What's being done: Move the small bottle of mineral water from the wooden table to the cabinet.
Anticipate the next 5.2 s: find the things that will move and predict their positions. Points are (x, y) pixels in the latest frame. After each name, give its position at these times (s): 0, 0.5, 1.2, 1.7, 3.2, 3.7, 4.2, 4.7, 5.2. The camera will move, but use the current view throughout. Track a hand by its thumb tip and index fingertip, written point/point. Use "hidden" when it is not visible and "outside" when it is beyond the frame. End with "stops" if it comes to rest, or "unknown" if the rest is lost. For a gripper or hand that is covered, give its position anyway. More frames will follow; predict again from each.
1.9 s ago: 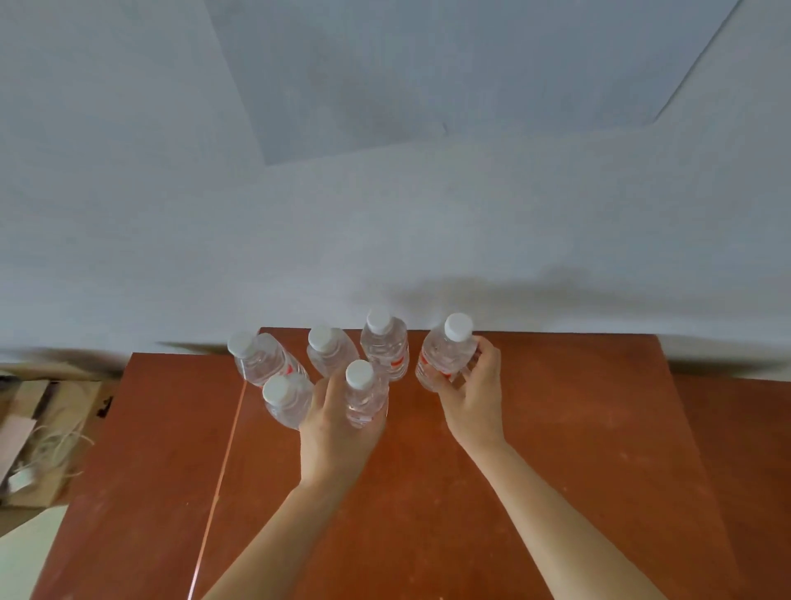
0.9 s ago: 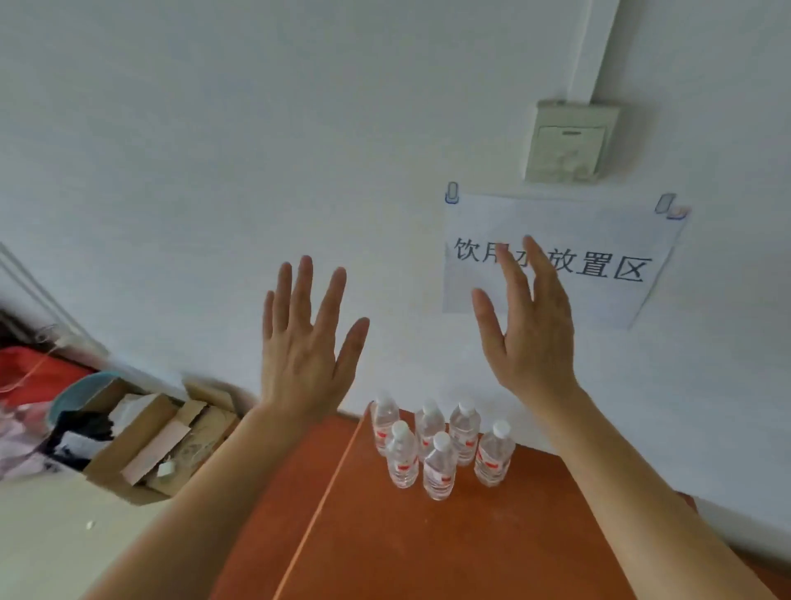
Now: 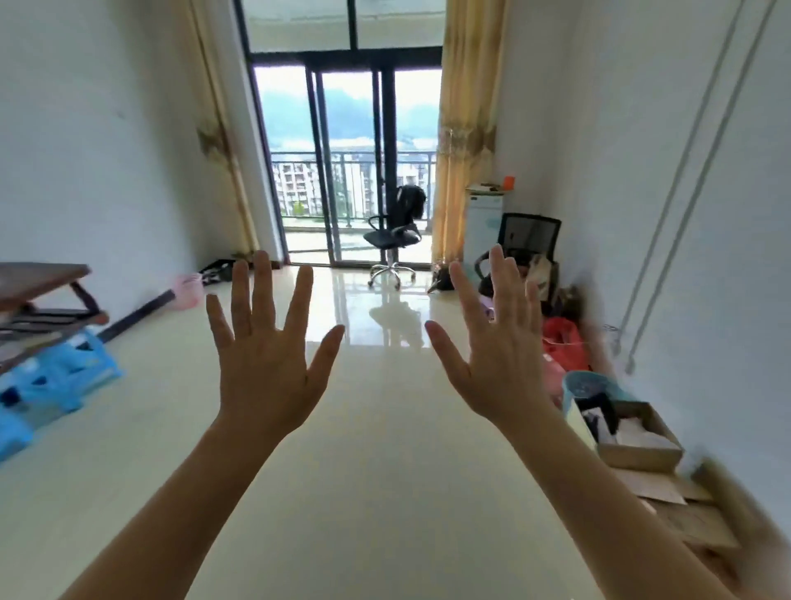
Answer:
left hand: (336, 329)/(302, 267) outside outside outside outside outside outside outside outside
right hand: (434, 320)/(461, 261) (72, 334)/(78, 286) outside outside outside outside outside outside outside

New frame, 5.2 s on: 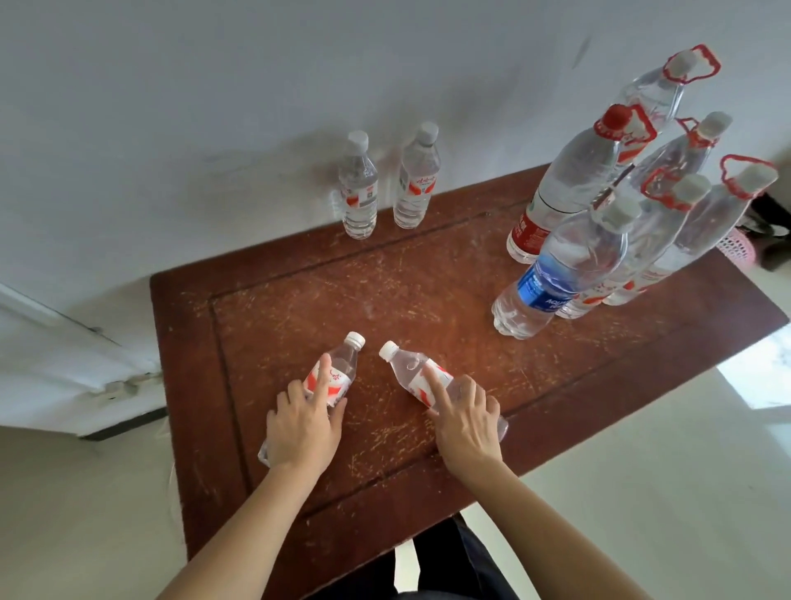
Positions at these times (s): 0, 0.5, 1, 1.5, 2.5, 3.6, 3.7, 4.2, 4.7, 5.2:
small water bottle with red and white label: (316, 393) (329, 416) (672, 571) outside hidden hidden hidden hidden hidden hidden
small water bottle with red and white label: (439, 388) (479, 432) outside hidden hidden hidden hidden hidden hidden hidden
left hand: (344, 414)/(321, 363) (342, 450)/(356, 387) outside/(781, 588) unknown
right hand: (436, 411)/(433, 365) (485, 442)/(472, 389) outside unknown

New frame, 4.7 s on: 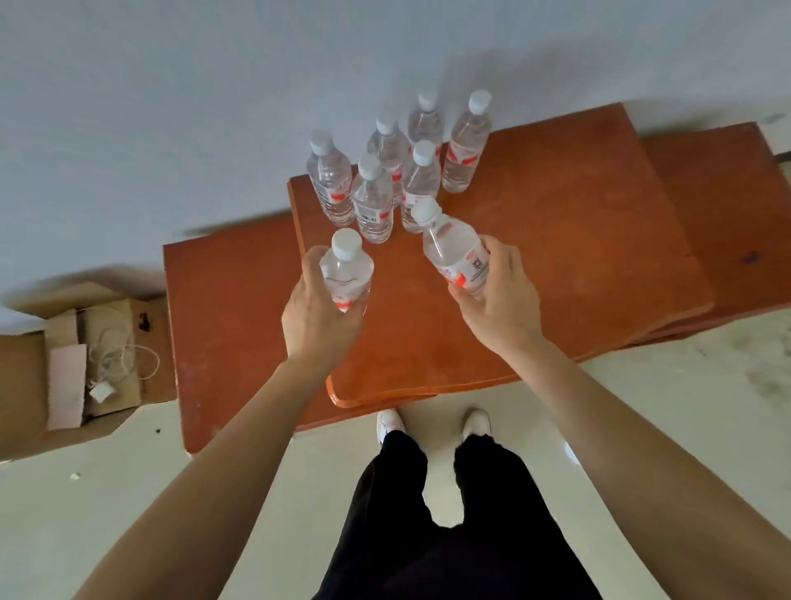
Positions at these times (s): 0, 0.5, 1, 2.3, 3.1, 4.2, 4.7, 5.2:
small water bottle with red and white label: (346, 275) (362, 253) stops
small water bottle with red and white label: (456, 252) (420, 245) stops
left hand: (369, 289)/(322, 250) (379, 259)/(342, 227) (370, 260)/(334, 236) unknown
right hand: (450, 283)/(480, 240) (402, 260)/(435, 230) (447, 249)/(447, 203) unknown

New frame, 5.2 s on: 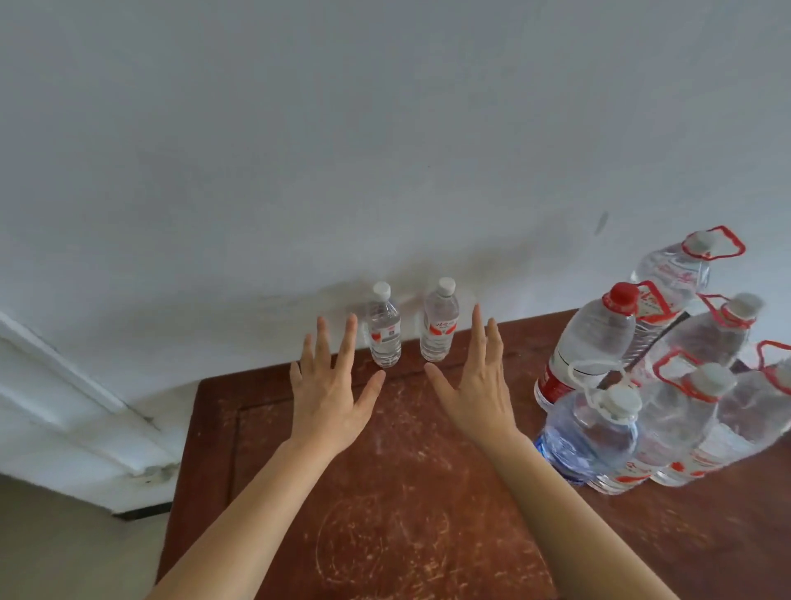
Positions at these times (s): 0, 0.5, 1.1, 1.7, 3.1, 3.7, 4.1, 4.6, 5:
small water bottle with red and white label: (383, 327) (383, 327) (379, 330) (326, 508) hidden hidden hidden hidden hidden
small water bottle with red and white label: (439, 322) (439, 322) (441, 318) (438, 484) hidden hidden hidden hidden hidden
left hand: (384, 372)/(347, 316) (404, 337)/(373, 302) (399, 344)/(366, 312) (356, 537)/(301, 485) unknown
right hand: (428, 362)/(483, 305) (419, 334)/(454, 297) (428, 338)/(451, 305) (420, 505)/(452, 460) unknown

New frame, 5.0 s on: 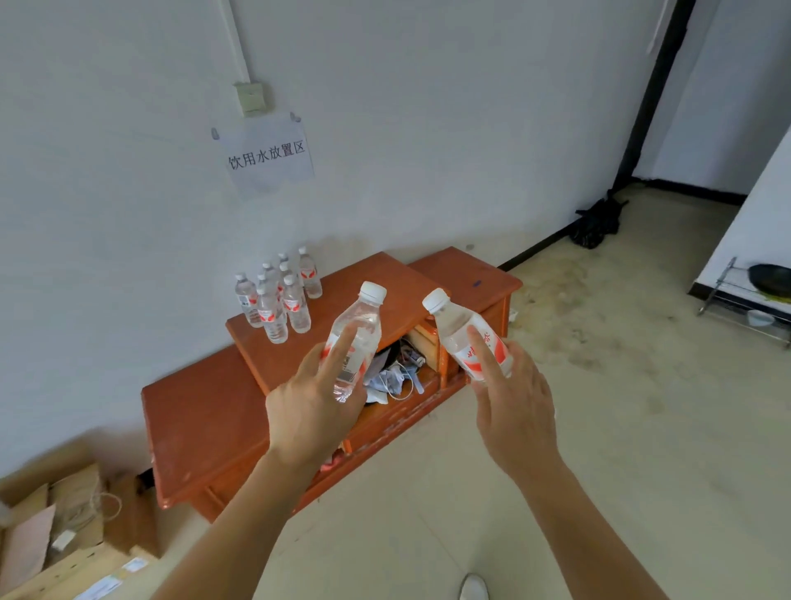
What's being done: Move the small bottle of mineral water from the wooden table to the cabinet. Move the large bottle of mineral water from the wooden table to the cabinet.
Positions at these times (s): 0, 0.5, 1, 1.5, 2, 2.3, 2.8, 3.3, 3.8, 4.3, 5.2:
small water bottle with red and white label: (350, 346) (352, 222) (304, 223) (306, 271) (315, 287) (314, 281) (320, 234) hidden hidden hidden hidden
small water bottle with red and white label: (476, 346) (424, 182) (333, 180) (316, 226) (310, 238) (313, 233) (313, 233) hidden hidden hidden hidden
left hand: (363, 377)/(351, 329) (360, 249)/(343, 219) (318, 247)/(289, 221) (323, 284)/(294, 272) (328, 295)/(307, 287) (325, 287)/(303, 289) (241, 219)/(214, 217) (149, 251)/(54, 231) unknown
right hand: (477, 390)/(479, 332) (422, 250)/(420, 207) (352, 242)/(346, 210) (326, 273)/(328, 256) (316, 284)/(317, 272) (324, 281)/(320, 267) (260, 210)/(247, 204) (156, 244)/(97, 206) unknown

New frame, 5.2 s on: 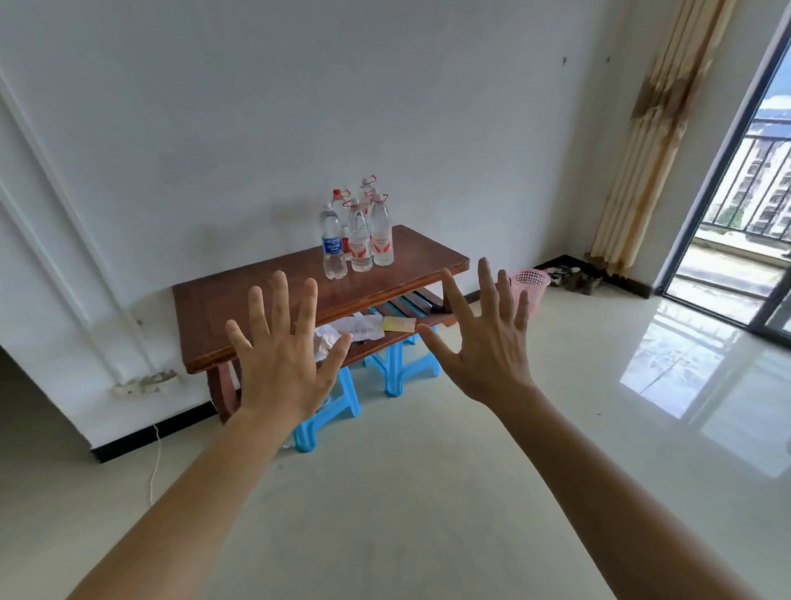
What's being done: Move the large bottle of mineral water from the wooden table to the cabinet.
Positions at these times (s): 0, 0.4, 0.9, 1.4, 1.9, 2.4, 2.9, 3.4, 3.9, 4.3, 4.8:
large water bottle with blue label: (332, 244) (332, 244) (332, 244) (332, 244) (332, 241) (355, 241) (360, 270) (359, 272) (361, 280) (345, 282) (175, 353)
left hand: (343, 334)/(307, 284) (371, 236)/(341, 207) (353, 229)/(328, 206) (346, 239)/(314, 226) (349, 245)/(333, 245) (356, 260)/(346, 251) (363, 277)/(348, 268) (361, 282)/(347, 269) (359, 288)/(344, 276) (349, 297)/(329, 284) (206, 382)/(153, 346)
right hand: (425, 325)/(451, 268) (418, 229)/(439, 192) (385, 220)/(397, 194) (358, 205)/(366, 188) (346, 200)/(349, 186) (364, 217)/(363, 220) (387, 254)/(389, 260) (365, 270)/(360, 259) (375, 281)/(358, 268) (363, 285)/(342, 270) (203, 346)/(159, 325)

